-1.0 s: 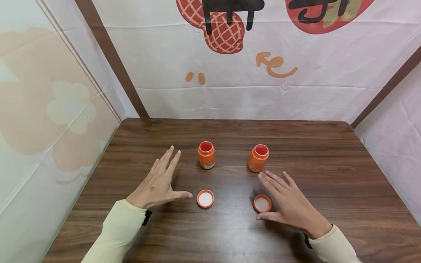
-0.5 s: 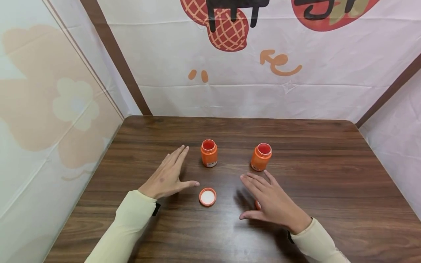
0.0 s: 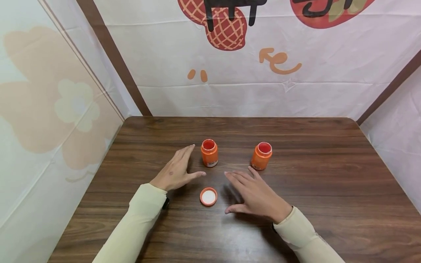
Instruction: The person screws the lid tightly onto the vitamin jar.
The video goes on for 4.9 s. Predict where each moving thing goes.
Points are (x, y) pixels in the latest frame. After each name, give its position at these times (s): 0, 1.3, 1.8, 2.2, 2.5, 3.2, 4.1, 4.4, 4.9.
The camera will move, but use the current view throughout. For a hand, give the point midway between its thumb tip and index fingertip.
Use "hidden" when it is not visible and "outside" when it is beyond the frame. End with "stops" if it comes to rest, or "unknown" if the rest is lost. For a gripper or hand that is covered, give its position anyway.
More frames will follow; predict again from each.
orange vitamin jar: (209, 153) (209, 153) (209, 153) (210, 153) (210, 155) (209, 158) (209, 166) (212, 169) (214, 171)
orange jar lid: (209, 197) (209, 197) (209, 197) (206, 197) (207, 195) (213, 191) (229, 177) (230, 175) (229, 172)
left hand: (191, 159) (200, 151) (201, 150) (201, 150) (203, 151) (203, 157) (205, 165) (208, 170) (211, 173)
right hand: (217, 192) (198, 197) (198, 197) (198, 197) (199, 196) (203, 192) (219, 179) (219, 177) (217, 173)

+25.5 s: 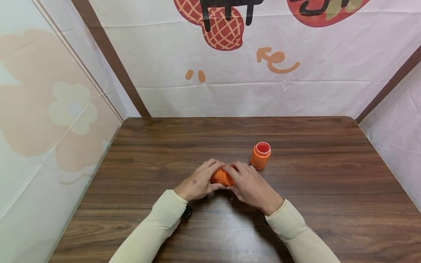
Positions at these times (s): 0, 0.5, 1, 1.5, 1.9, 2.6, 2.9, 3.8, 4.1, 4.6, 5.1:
orange vitamin jar: (216, 175) (216, 173) (215, 173) (212, 172) (206, 168) (195, 160) (191, 156) (188, 152) stops
orange jar lid: (226, 177) (225, 172) (216, 166) (211, 163) (205, 158) (193, 150) (188, 146) (185, 142) stops
left hand: (218, 176) (215, 174) (210, 170) (206, 168) (199, 163) (186, 155) (181, 151) (176, 148) (174, 154) (185, 171) (206, 169)
right hand: (217, 178) (218, 176) (209, 172) (205, 168) (199, 162) (187, 154) (183, 150) (180, 146) (182, 147) (189, 163) (210, 178)

